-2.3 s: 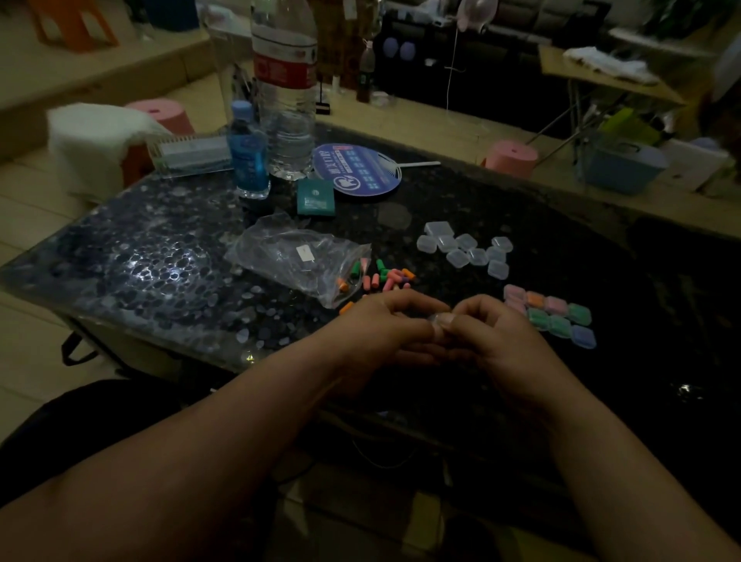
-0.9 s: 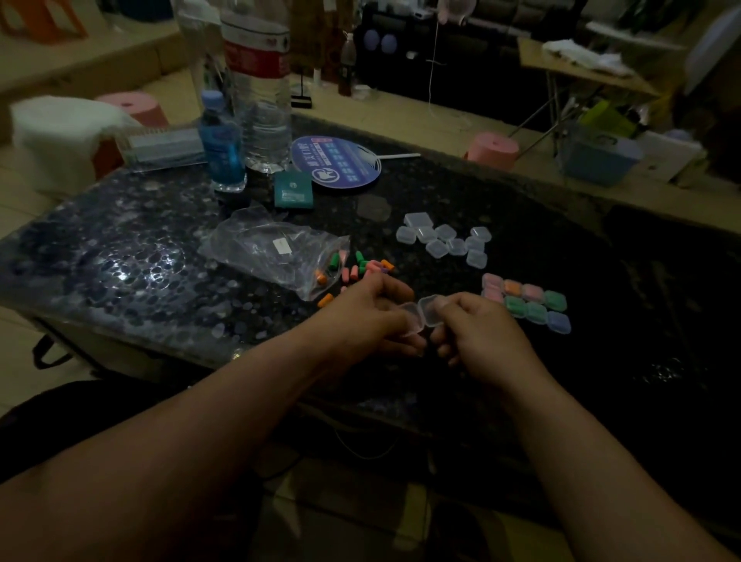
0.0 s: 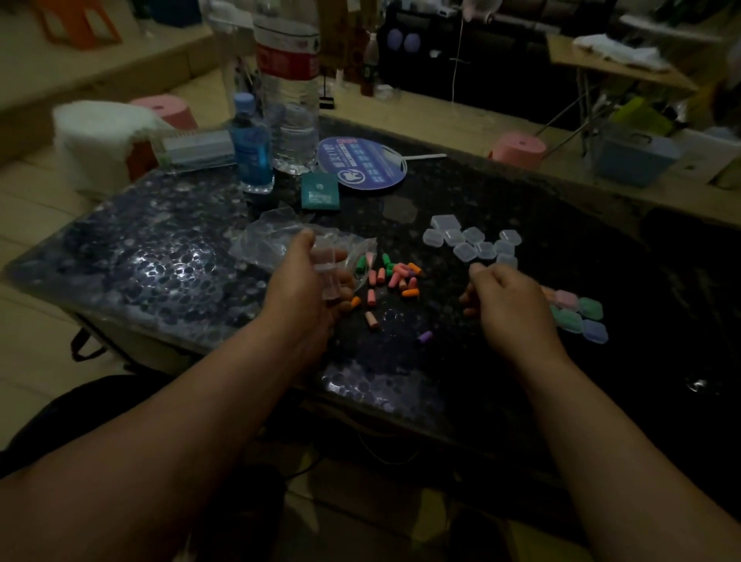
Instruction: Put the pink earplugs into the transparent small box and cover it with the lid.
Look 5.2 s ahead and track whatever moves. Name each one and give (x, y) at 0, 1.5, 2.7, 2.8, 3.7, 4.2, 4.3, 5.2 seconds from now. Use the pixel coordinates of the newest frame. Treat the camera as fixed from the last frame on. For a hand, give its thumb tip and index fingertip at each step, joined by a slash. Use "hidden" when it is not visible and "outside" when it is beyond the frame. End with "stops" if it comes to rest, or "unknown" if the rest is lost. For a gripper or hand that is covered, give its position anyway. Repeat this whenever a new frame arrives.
small transparent lidded box: (328, 276) (342, 275) (367, 279) (366, 278) (343, 276) (373, 279) (372, 276) (380, 283)
orange foam earplug: (415, 269) (432, 270) (371, 283) (368, 282) (342, 278) (375, 284) stops
orange foam earplug: (410, 293) (410, 293) hidden hidden (416, 292) (378, 289) (382, 288) (382, 294)
left hand: (312, 233)/(351, 257) (330, 242)/(365, 254) (363, 255)/(398, 264) (359, 256)/(397, 264) (321, 244)/(363, 258) (365, 253)/(394, 256) (364, 253)/(390, 257) (378, 261)/(404, 260)
right hand: (477, 266)/(465, 289) (436, 274)/(440, 273) (362, 285)/(379, 280) (367, 276)/(382, 273) (409, 293)/(425, 296) (369, 293)/(391, 293) (373, 292)/(395, 290) (384, 312)/(390, 258)

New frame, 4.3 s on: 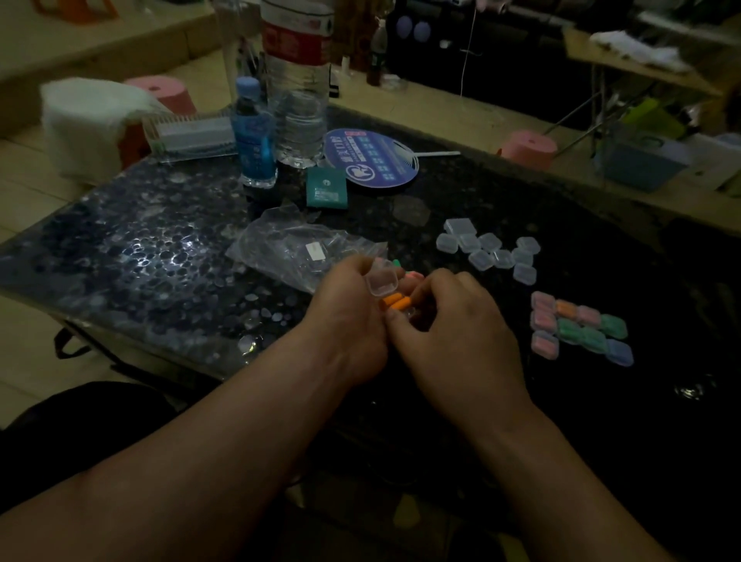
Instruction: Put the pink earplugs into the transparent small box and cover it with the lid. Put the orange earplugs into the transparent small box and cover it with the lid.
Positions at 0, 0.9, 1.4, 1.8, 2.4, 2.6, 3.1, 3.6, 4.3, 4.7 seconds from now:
small transparent lidded box: (388, 290) (397, 299) (425, 305) (441, 315) (604, 354) (586, 365) (577, 353) hidden hidden hidden
left hand: (381, 264)/(409, 269) (396, 274)/(424, 273) (420, 306)/(438, 292) (436, 319)/(442, 286) (484, 293)/(496, 297) (484, 292)/(496, 299) (454, 266)/(468, 275) (401, 234)/(425, 238) (380, 228)/(397, 229) (397, 250)/(410, 259)
right hand: (390, 310)/(415, 309) (401, 332)/(410, 272) (414, 315)/(417, 296) (424, 335)/(433, 302) (591, 357)/(618, 364) (570, 368)/(599, 371) (572, 361)/(589, 366) (525, 325)/(533, 311) (441, 247)/(447, 234) (442, 248)/(448, 224)

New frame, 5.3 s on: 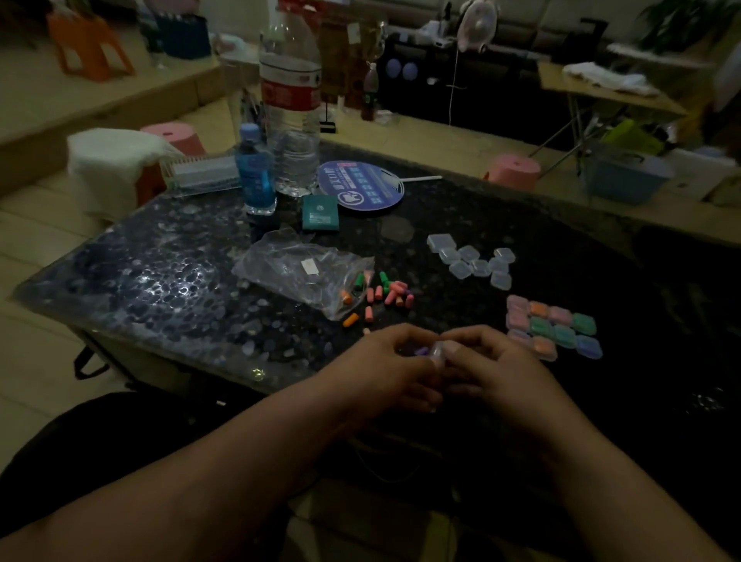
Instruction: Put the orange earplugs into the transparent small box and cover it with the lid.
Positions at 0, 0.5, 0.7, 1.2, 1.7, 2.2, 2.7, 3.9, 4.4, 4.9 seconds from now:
small transparent lidded box: (438, 351) (429, 344) (424, 346) (418, 346) (421, 356) (346, 315) (334, 316) (371, 325) (386, 327) (365, 317)
pink foam earplug: (368, 313) (368, 313) (368, 313) (368, 313) (368, 313) (368, 313) (368, 313) (421, 298) (384, 334) (364, 324)
left hand: (444, 360)/(443, 345) (437, 349)/(439, 336) (427, 352)/(432, 341) (408, 341)/(413, 332) (421, 371)/(427, 356) (345, 287)/(368, 308) (327, 288)/(357, 298) (363, 305)/(389, 317) (382, 300)/(405, 305) (362, 294)/(380, 304)
right hand: (445, 347)/(439, 343) (432, 338)/(429, 343) (427, 341)/(423, 346) (424, 343)/(421, 339) (439, 336)/(430, 333) (466, 292)/(455, 294) (397, 322)/(390, 314) (424, 298)/(431, 302) (387, 335)/(391, 332) (434, 305)/(433, 303)

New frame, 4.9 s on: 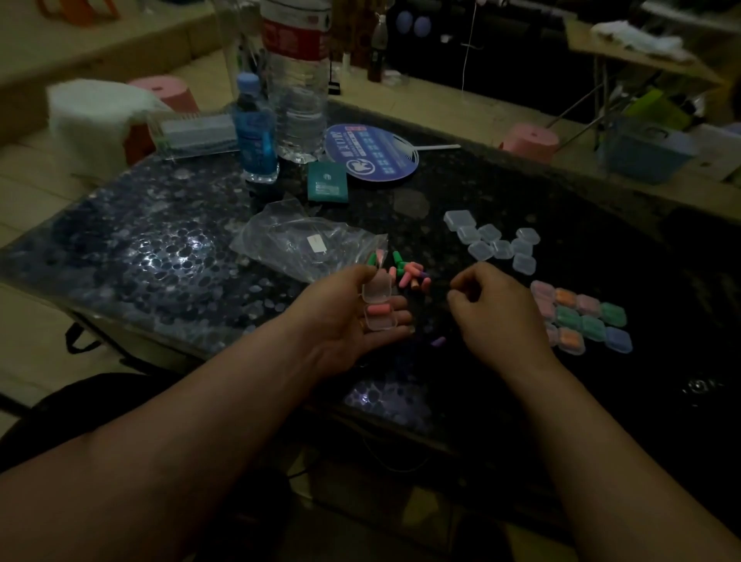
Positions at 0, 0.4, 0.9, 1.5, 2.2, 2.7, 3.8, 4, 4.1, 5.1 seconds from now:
small transparent lidded box: (379, 302) (378, 299) (388, 302) (402, 308) (409, 304) (411, 308) (435, 307) (471, 318) (510, 314) (593, 343)
pink foam earplug: (379, 311) (377, 305) (387, 309) (402, 315) (409, 311) hidden hidden hidden hidden hidden
pink foam earplug: (426, 284) (426, 280) (447, 290) (412, 319) (408, 322) hidden hidden hidden hidden hidden
left hand: (377, 277)/(396, 288) (375, 276)/(395, 285) (387, 276)/(410, 291) (400, 284)/(421, 280) (410, 277)/(428, 284) (418, 301)/(431, 284) (438, 314)/(446, 284) (470, 303)/(469, 284) (480, 299)/(485, 292) (487, 301)/(494, 308)
right hand: (455, 290)/(454, 287) (425, 279)/(428, 270) (452, 286)/(455, 281) (415, 317)/(416, 317) (414, 326)/(424, 271) (413, 323)/(423, 302) (429, 312)/(444, 309) (463, 311)/(479, 313) (506, 309)/(523, 316) (594, 324)/(606, 321)

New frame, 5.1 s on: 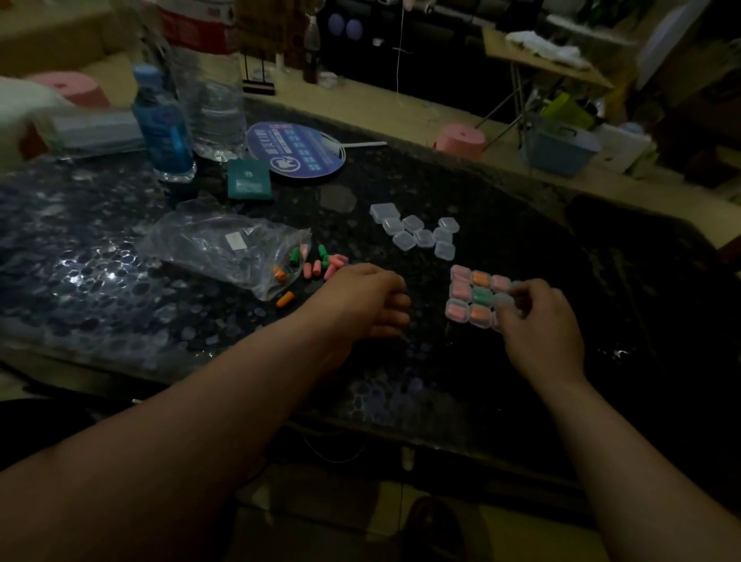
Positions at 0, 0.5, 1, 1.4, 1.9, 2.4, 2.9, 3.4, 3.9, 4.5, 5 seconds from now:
small transparent lidded box: (445, 250) (441, 249) (413, 271) (417, 272) (411, 310) (403, 320) (388, 333) (389, 330) (385, 329) (378, 331) (361, 326)
left hand: (399, 284)/(408, 290) (383, 267)/(393, 270) (384, 267)/(393, 272) (389, 282)/(402, 271) (414, 322)/(415, 295) (410, 322)/(416, 303) (391, 345)/(391, 327) (387, 343)/(396, 325) (382, 344)/(392, 328) (366, 332)/(379, 319) (357, 354)/(369, 336)
right hand: (503, 300)/(513, 296) (449, 267)/(444, 253) (414, 277)/(419, 264) (410, 269)/(408, 263) (407, 302)/(398, 305) (411, 306)/(397, 314) (387, 328)/(391, 329) (385, 324)/(393, 331) (381, 324)/(393, 329) (388, 328)/(390, 328) (377, 302)/(372, 305)

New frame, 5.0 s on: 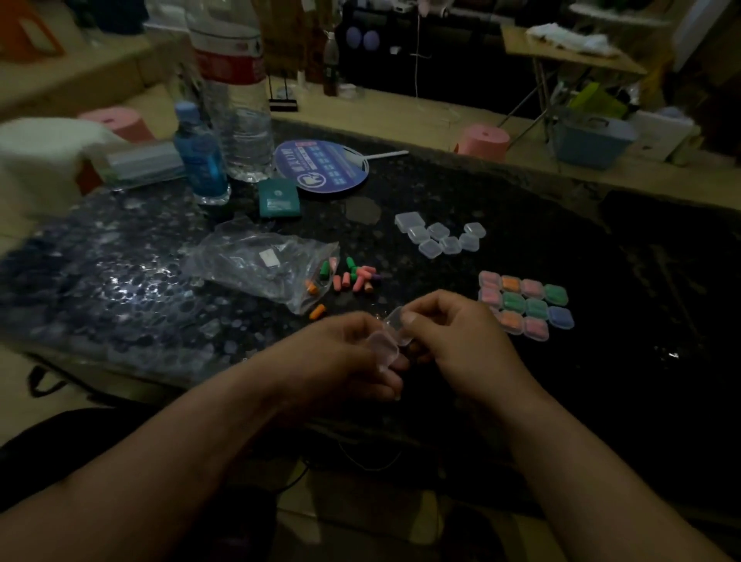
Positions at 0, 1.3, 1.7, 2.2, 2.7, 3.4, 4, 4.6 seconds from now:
small transparent lidded box: (390, 337) (306, 311) (332, 318) (348, 320) (331, 317) (323, 315) (343, 311) (370, 307)
pink foam earplug: (364, 273) (358, 268) (380, 271) (341, 329) (328, 325) (319, 321) (339, 319) (367, 316)
pink foam earplug: (369, 269) (369, 269) (369, 269) (369, 269) (369, 269) (366, 269) (389, 255) (368, 319)
left hand: (387, 365)/(398, 347) (299, 275)/(333, 287) (319, 289)/(349, 302) (339, 295)/(366, 302) (328, 290)/(357, 303) (312, 285)/(342, 300) (335, 283)/(364, 298) (360, 286)/(383, 290)
right hand: (405, 313)/(400, 316) (365, 269)/(370, 273) (383, 272)/(387, 268) (350, 333)/(347, 326) (393, 286)/(386, 281) (366, 268)/(364, 267) (393, 245)/(389, 248) (372, 319)/(374, 318)

